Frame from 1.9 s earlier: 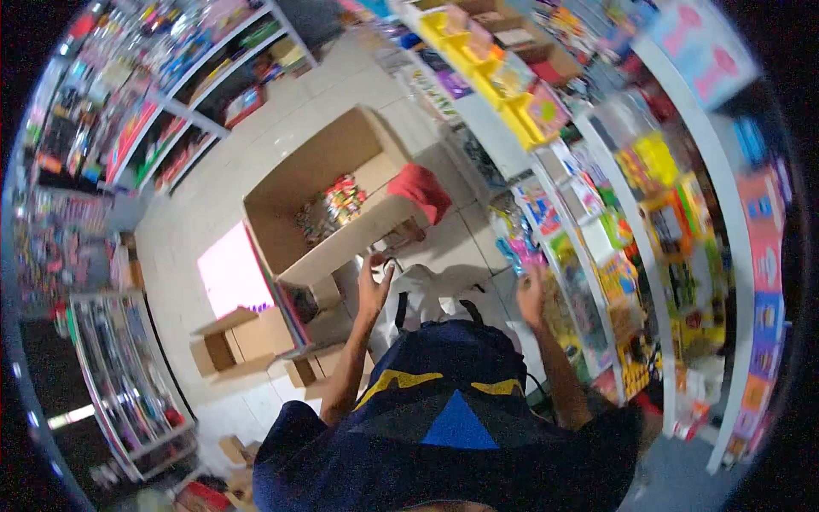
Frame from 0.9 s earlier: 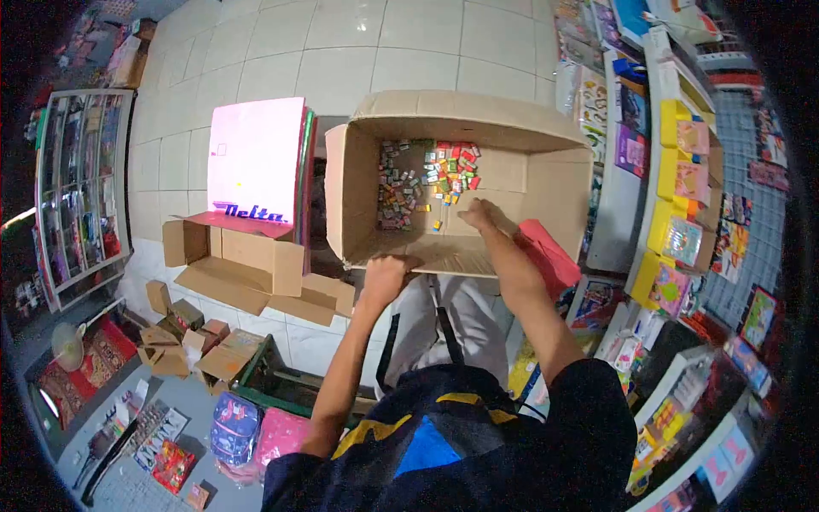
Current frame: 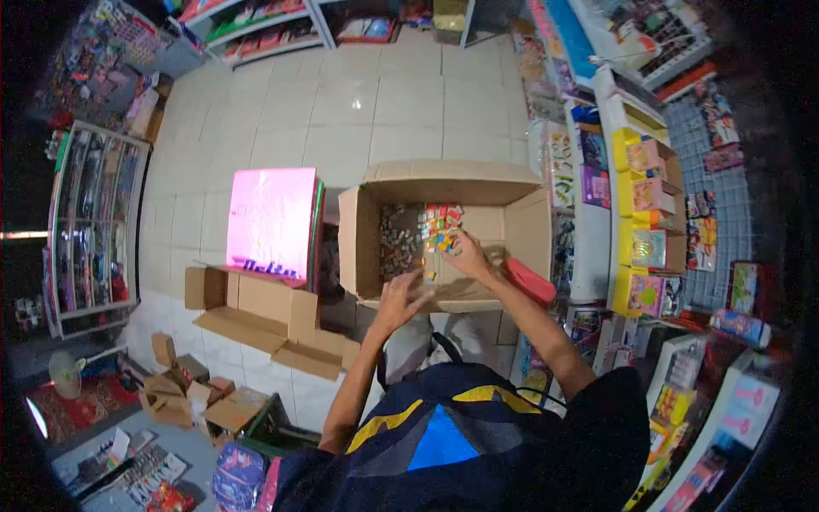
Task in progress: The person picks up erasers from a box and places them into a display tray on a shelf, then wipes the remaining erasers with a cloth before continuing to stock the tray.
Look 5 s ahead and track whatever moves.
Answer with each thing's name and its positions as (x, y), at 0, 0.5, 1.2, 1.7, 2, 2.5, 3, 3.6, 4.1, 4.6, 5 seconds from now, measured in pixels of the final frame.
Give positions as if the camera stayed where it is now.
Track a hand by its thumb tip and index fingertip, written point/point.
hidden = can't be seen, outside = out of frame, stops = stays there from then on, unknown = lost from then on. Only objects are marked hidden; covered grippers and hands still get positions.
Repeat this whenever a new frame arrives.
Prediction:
handful of yellow and blue erasers: (448, 242) (478, 280) (566, 364) (599, 414) (598, 429) (584, 444) (587, 442) (592, 434) (593, 431) stops
left hand: (431, 296)/(420, 270) (470, 281)/(472, 275) (559, 365)/(564, 356) (597, 410)/(598, 405) (597, 431)/(598, 427) (584, 441)/(585, 436) (588, 440)/(587, 434) (558, 415)/(558, 396) (497, 386)/(490, 369) (498, 388)/(492, 379) (487, 381)/(482, 371)
right hand: (443, 254)/(451, 239) (472, 295)/(487, 279) (568, 370)/(573, 362) (596, 423)/(600, 418) (593, 434)/(597, 429) (579, 446)/(588, 444) (580, 445)/(591, 440) (586, 432)/(593, 429) (583, 429)/(594, 426) (588, 429)/(599, 431) (591, 430)/(601, 431)

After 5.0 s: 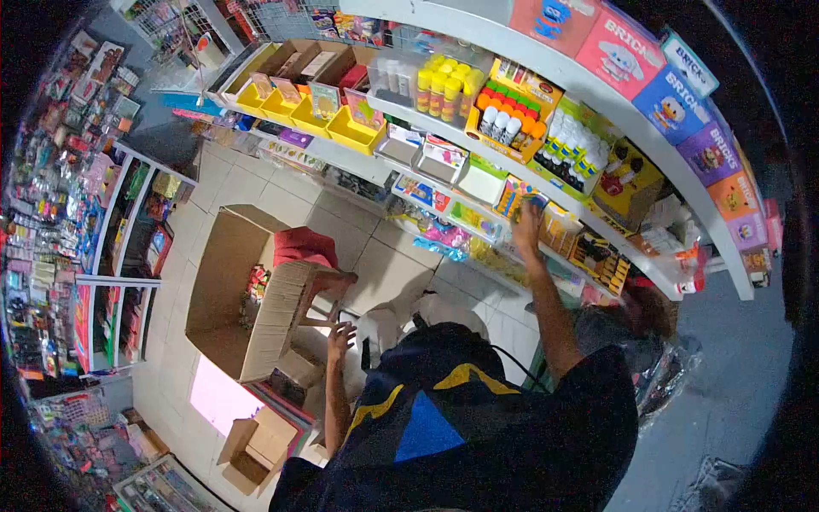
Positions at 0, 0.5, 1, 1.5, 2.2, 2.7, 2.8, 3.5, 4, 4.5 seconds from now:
few yellow and blue erasers: hidden hidden hidden hidden (294, 314) (294, 314) (294, 314) (275, 297) (274, 307) (278, 284)
left hand: (348, 324)/(348, 322) (293, 351)/(286, 350) (246, 363)/(225, 355) (255, 355)/(253, 363) (256, 357)/(254, 364) (248, 360)/(250, 350) (247, 361)/(249, 351) (252, 361)/(254, 360) (248, 359)/(248, 351) (249, 363)/(250, 364)
right hand: (512, 213)/(522, 199) (378, 300)/(375, 296) (247, 288)/(244, 283) (250, 290)/(256, 284) (279, 275)/(283, 275) (291, 303)/(297, 299) (290, 313)/(296, 302) (275, 300)/(275, 294) (273, 309)/(277, 309) (272, 284)/(276, 285)

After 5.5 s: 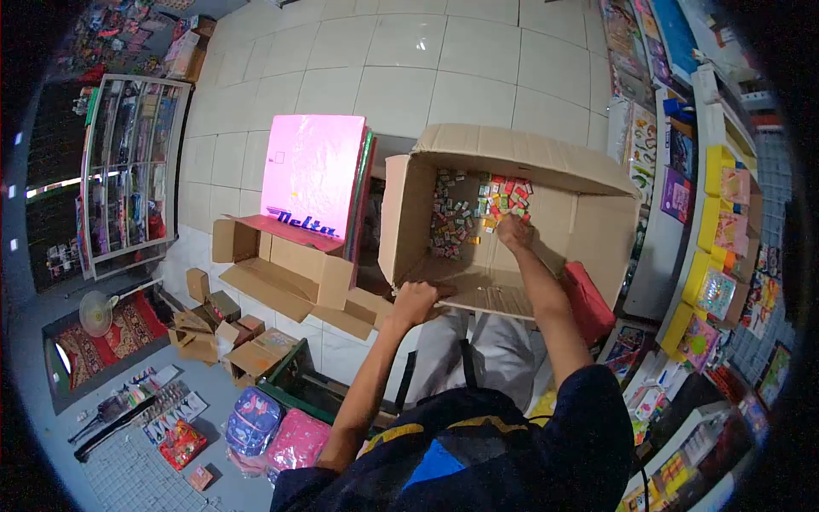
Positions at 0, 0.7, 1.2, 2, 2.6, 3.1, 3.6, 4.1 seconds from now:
few yellow and blue erasers: (507, 228) (482, 293) (547, 361) (570, 467) (590, 475) (598, 463) (592, 478) (592, 478)
small orange eraser: hidden (451, 299) (528, 329) (575, 450) (572, 476) (552, 460) (576, 479) (567, 493)
left hand: (440, 305)/(435, 296) (445, 299)/(452, 285) (522, 323)/(531, 311) (570, 449)/(575, 444) (571, 471)/(574, 464) (546, 437)/(548, 434) (575, 470)/(578, 465) (565, 489)/(569, 484)
right hand: (506, 224)/(509, 224) (488, 298)/(479, 287) (559, 356)/(556, 339) (565, 458)/(574, 455) (588, 468)/(590, 467) (600, 457)/(603, 458) (562, 482)/(572, 481) (562, 493)/(568, 491)

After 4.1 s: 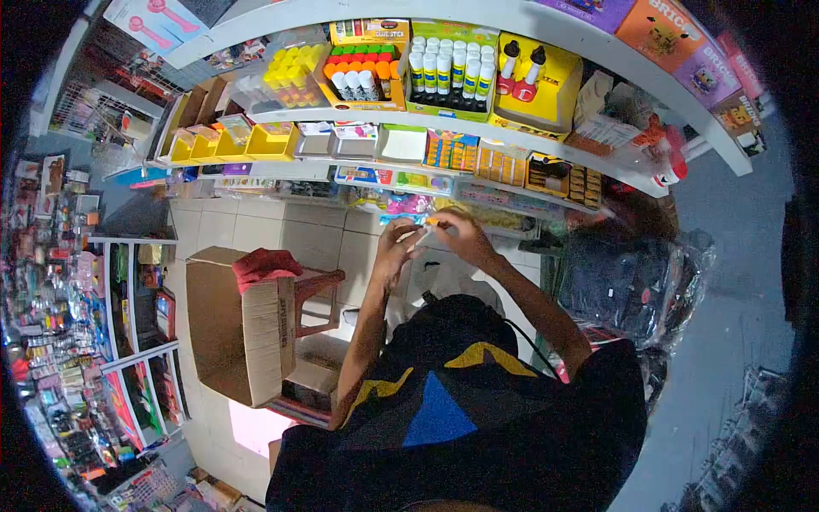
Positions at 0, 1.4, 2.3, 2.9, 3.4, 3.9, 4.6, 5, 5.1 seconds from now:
small orange eraser: (431, 221) (488, 158) hidden hidden hidden hidden hidden hidden hidden
handful of red erasers: hidden hidden (254, 307) (254, 307) (259, 300) (243, 306) (252, 325) (217, 358) (191, 375)
left hand: (419, 232)/(413, 228) (350, 328)/(347, 324) (252, 379)/(241, 377) (255, 376)/(257, 378) (252, 377)/(254, 378) (246, 377)/(249, 375) (247, 376)/(248, 370) (196, 375)/(195, 374) (189, 377)/(188, 373)
right hand: (438, 229)/(436, 217) (476, 169)/(487, 158) (226, 332)/(224, 330) (248, 301)/(249, 300) (263, 303)/(264, 296) (243, 305)/(243, 300) (254, 331)/(255, 322) (216, 356)/(223, 354) (191, 372)/(199, 370)

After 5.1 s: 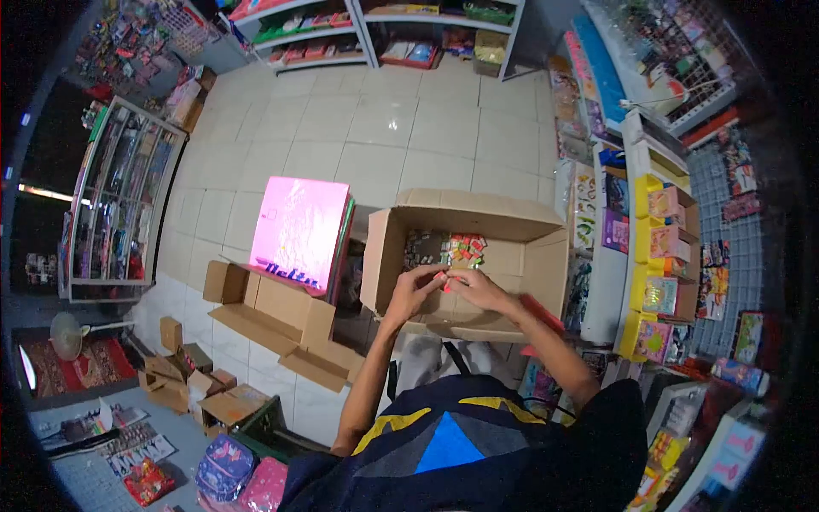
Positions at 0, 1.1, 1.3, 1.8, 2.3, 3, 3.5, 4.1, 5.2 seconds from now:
red cloth: (540, 311) (540, 311) (540, 311) (540, 311) (540, 311) (533, 321) (546, 330) (521, 279) (533, 278)
handful of red erasers: (445, 280) (507, 319) (504, 320) (507, 327) (509, 332) (517, 324) (515, 310) hidden hidden
left hand: (445, 281)/(442, 264) (500, 318)/(500, 301) (500, 318)/(502, 307) (497, 308)/(503, 306) (505, 312)/(514, 312) (505, 300)/(526, 306) (504, 294)/(522, 291) (527, 298)/(546, 285) (559, 314)/(561, 278)
right hand: (449, 279)/(447, 285) (511, 330)/(516, 318) (510, 330)/(516, 316) (514, 336)/(515, 324) (523, 341)/(520, 337) (565, 329)/(581, 323) (576, 335)/(569, 334) (544, 302)/(557, 297) (567, 295)/(567, 283)

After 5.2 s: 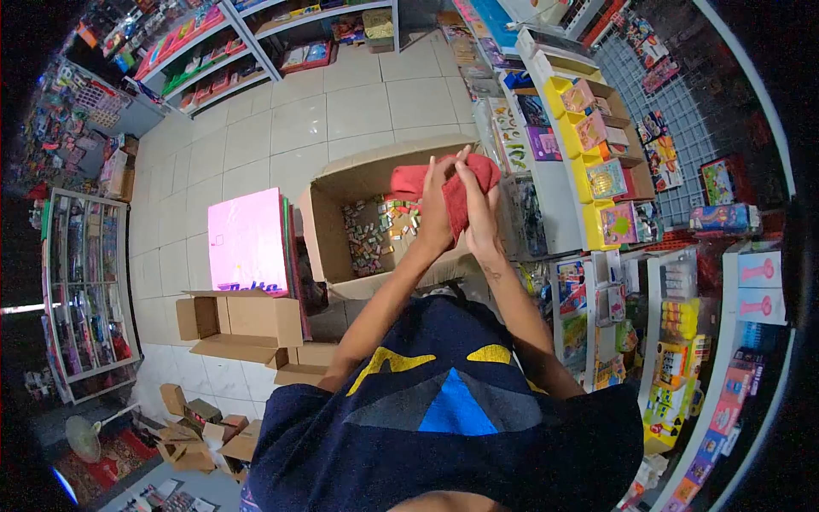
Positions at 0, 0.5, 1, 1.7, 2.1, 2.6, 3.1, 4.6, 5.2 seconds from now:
red cloth: (454, 189) (461, 193) (438, 181) (420, 176) (406, 164) (408, 185) (402, 197) (493, 230) (493, 230)
handful of red erasers: hidden (442, 182) hidden hidden hidden hidden hidden (456, 236) (532, 305)
left hand: (474, 194)/(457, 158) (461, 191)/(449, 162) (431, 208)/(415, 170) (406, 181)/(398, 155) (390, 172)/(385, 150) (374, 189)/(381, 165) (368, 190)/(391, 171) (459, 218)/(467, 207) (537, 296)/(544, 293)
right hand: (467, 167)/(467, 161) (490, 167)/(475, 161) (418, 183)/(438, 158) (426, 164)/(418, 154) (393, 154)/(396, 163) (421, 154)/(408, 162) (419, 169)/(405, 168) (459, 236)/(467, 219) (537, 315)/(545, 304)

